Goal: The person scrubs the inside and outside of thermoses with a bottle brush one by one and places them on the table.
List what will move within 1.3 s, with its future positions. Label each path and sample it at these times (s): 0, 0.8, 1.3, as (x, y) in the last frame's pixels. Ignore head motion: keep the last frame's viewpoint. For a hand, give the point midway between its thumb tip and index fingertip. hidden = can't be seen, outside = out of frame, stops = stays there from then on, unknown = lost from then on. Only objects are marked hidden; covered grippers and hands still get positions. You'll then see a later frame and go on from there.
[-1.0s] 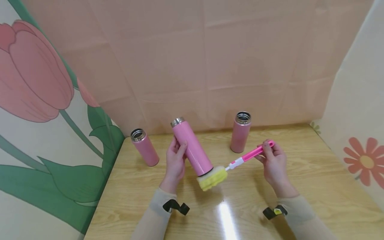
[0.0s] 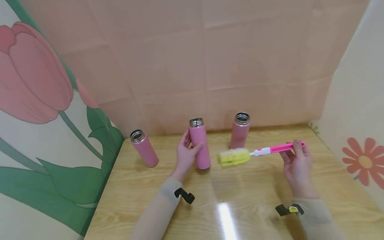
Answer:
pink bottle brush with yellow sponge head: (261, 152) (272, 152) (273, 152)
pink thermos with steel rim: (200, 144) (214, 135) (215, 133)
left hand: (203, 135) (219, 128) (220, 128)
right hand: (303, 142) (316, 145) (318, 145)

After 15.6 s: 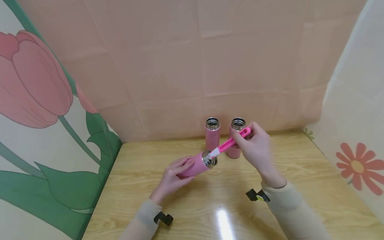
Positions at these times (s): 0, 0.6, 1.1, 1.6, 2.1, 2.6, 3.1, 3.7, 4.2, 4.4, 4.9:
pink bottle brush with yellow sponge head: (215, 152) (212, 154) (208, 157) (219, 151) (227, 148) (233, 147) (243, 140) (235, 145) (226, 152) (223, 154) (215, 158)
pink thermos with steel rim: (196, 167) (196, 167) (192, 170) (190, 176) (189, 178) (188, 181) (185, 183) (187, 179) (189, 179) stops
left hand: (201, 170) (203, 170) (199, 170) (197, 173) (197, 175) (196, 177) (193, 180) (195, 177) (196, 179) stops
right hand: (243, 134) (229, 142) (235, 138) (251, 127) (260, 124) (269, 122) (283, 117) (269, 122) (258, 130) (257, 135) (245, 140)

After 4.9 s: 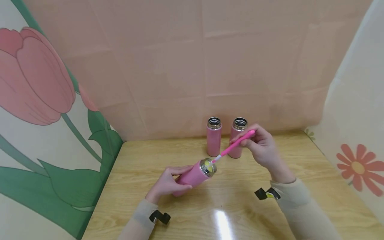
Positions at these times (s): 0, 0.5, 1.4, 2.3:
pink bottle brush with yellow sponge head: (218, 157) (219, 156) (229, 149) (214, 159)
pink thermos with steel rim: (193, 177) (193, 176) (191, 176) (198, 170)
right hand: (248, 140) (250, 137) (266, 126) (237, 144)

